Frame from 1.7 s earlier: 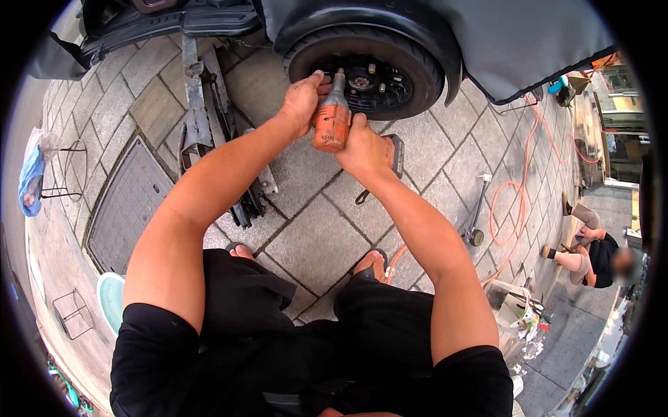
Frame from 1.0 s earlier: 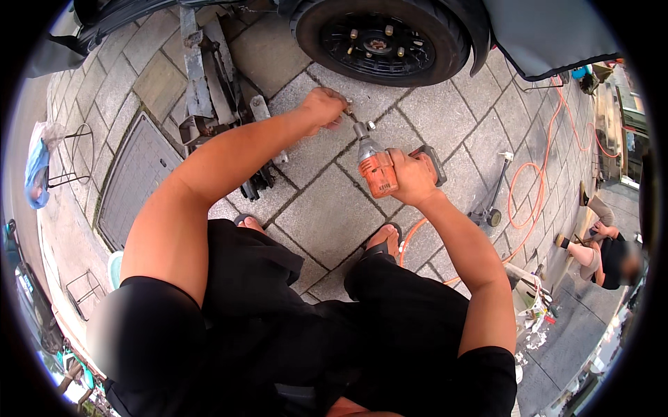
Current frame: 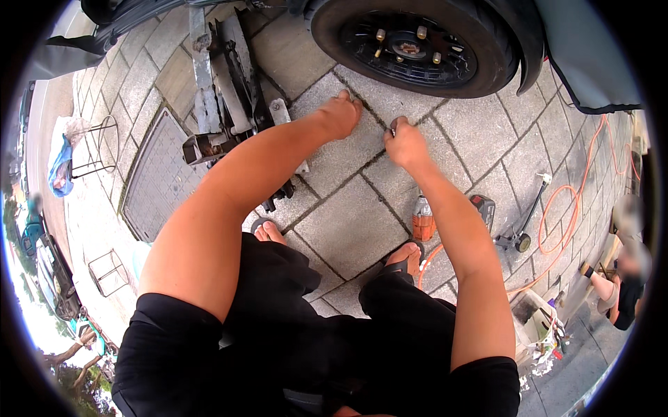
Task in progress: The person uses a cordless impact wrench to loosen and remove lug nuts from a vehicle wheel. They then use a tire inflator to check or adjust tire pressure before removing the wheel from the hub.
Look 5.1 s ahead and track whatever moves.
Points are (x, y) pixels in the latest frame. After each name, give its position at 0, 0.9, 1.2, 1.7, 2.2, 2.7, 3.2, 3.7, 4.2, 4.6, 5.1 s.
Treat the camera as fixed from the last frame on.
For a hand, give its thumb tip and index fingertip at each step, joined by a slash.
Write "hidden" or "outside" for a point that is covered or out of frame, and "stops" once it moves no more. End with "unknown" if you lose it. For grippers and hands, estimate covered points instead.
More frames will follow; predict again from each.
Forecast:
orange cordless impact wrench: (430, 221) (430, 221) (430, 221) (430, 221) (430, 221) (430, 221) (430, 221) (430, 221) (441, 219) (464, 196) (356, 136)
black wheel with tire: (411, 45) (414, 38) (409, 44) (440, 125) (447, 140) (449, 171) (445, 150) (426, 136) (429, 143) (386, 281) (388, 277)
silver lug nut: (356, 107) (313, 97) (313, 97) (313, 97) (313, 97) (313, 97) (313, 97) (313, 97) (313, 97) (313, 97) hidden
silver lug nut: (394, 128) (323, 125) (323, 125) hidden hidden hidden hidden hidden hidden hidden hidden
left hand: (346, 124)/(351, 109) (361, 33)/(318, 3) (360, 41)/(313, 9) (386, 157)/(353, 90) (376, 167)/(392, 95) (390, 188)/(419, 126) (377, 162)/(405, 99) (387, 150)/(424, 65) (385, 155)/(405, 72) (327, 294)/(418, 258) (313, 286)/(392, 254)
right hand: (389, 134)/(399, 128) (453, 96)/(479, 89) (448, 89)/(468, 80) (494, 171)/(522, 136) (502, 185)/(519, 125) (499, 218)/(524, 166) (495, 200)/(513, 142) (502, 185)/(513, 142) (448, 225)/(448, 204) (470, 202)/(471, 187) (388, 141)/(382, 126)

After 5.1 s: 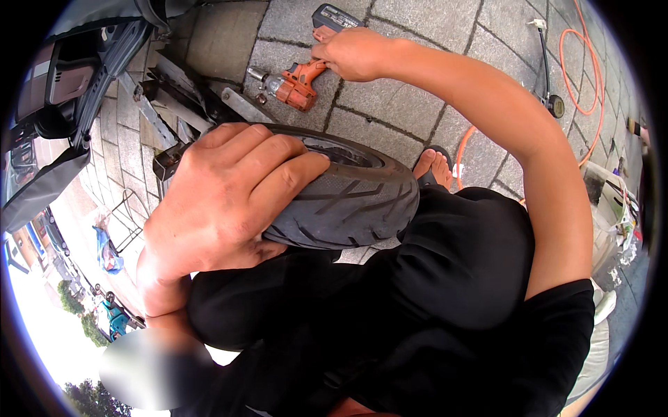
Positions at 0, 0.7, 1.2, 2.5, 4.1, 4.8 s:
black wheel with tire: (326, 188) (415, 56) (402, 44) (427, 62) (391, 86) (398, 74)
left hand: (273, 231)/(318, 159) (368, 115)/(348, 11) (367, 103)/(339, 17) (377, 124)/(348, 31) (356, 137)/(337, 51) (341, 136)/(317, 57)
right hand: (337, 64)/(324, 54) (489, 2)/outside outside (531, 34)/(513, 15) (469, 116)/(420, 17) (490, 95)/(477, 22)

